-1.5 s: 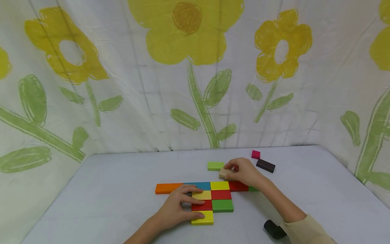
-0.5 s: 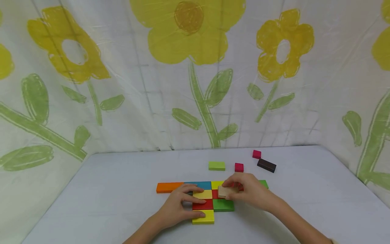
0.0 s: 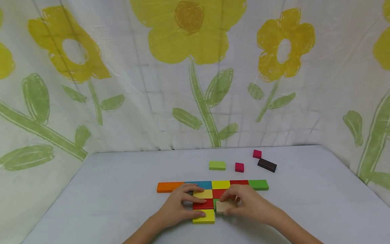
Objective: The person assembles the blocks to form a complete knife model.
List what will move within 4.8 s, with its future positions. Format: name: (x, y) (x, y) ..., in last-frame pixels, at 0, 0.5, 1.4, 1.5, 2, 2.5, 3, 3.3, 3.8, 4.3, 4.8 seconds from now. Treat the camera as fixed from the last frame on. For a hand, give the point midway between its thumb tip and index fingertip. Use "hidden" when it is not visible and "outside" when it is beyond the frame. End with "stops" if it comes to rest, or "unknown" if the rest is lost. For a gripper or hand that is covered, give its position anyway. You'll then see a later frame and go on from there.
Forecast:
natural wood rectangular block: (225, 207) (224, 213) stops
right hand: (220, 207) (217, 214) (217, 217) (217, 216) (217, 216) (217, 216) (217, 214) (220, 208) (225, 188) (220, 170) (213, 165)

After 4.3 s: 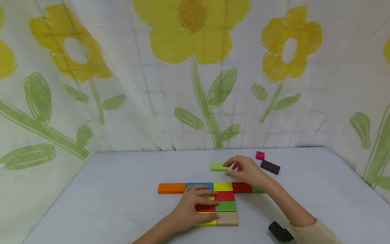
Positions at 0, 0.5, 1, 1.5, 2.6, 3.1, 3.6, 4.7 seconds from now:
light green rectangular block: (219, 167) (219, 167) (219, 166) (222, 166) (242, 188) (245, 194) stops
right hand: (222, 171) (215, 166) (214, 167) (217, 166) (235, 190) (239, 195) (238, 197) (237, 199)

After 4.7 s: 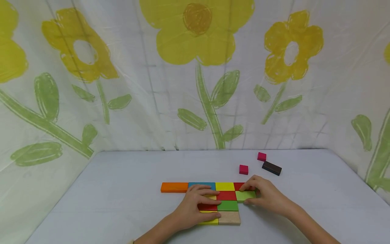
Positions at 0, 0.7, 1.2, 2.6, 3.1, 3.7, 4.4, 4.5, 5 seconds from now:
dark brown rectangular block: (272, 168) (272, 168) (272, 168) (271, 169) (268, 170) (263, 179) (256, 191) (255, 193) (250, 200)
right hand: (239, 198) (241, 195) (256, 178) (268, 168) (263, 171) (258, 180) (252, 193) (252, 194) (247, 202)

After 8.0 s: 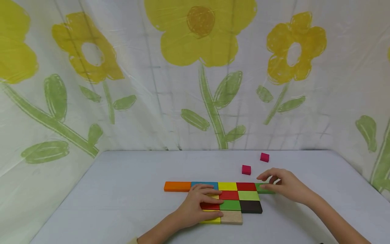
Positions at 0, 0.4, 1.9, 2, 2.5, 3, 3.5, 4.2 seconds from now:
small magenta square block: (264, 157) (264, 157) (265, 157) (265, 157) (266, 159) (265, 166) (264, 175) (263, 189)
right hand: (257, 184) (262, 170) (264, 157) (264, 157) (265, 159) (263, 167) (262, 176) (261, 190)

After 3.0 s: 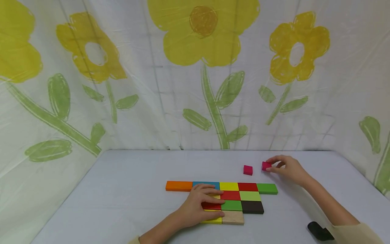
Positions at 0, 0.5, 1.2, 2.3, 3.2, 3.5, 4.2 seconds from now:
small magenta square block: (267, 166) (266, 176) (265, 189) (266, 197) stops
right hand: (265, 167) (264, 176) (263, 190) (264, 197) (263, 198) (264, 198) (265, 195)

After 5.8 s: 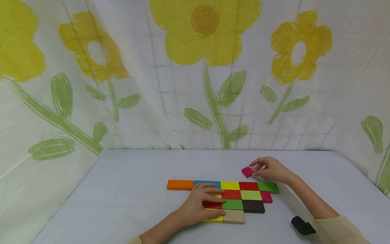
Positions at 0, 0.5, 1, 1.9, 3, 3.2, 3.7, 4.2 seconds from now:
small magenta square block: (247, 172) (246, 173) (248, 174) (253, 187) (251, 214) (251, 215) stops
right hand: (249, 172) (247, 174) (248, 175) (253, 189) (253, 216) (252, 218) stops

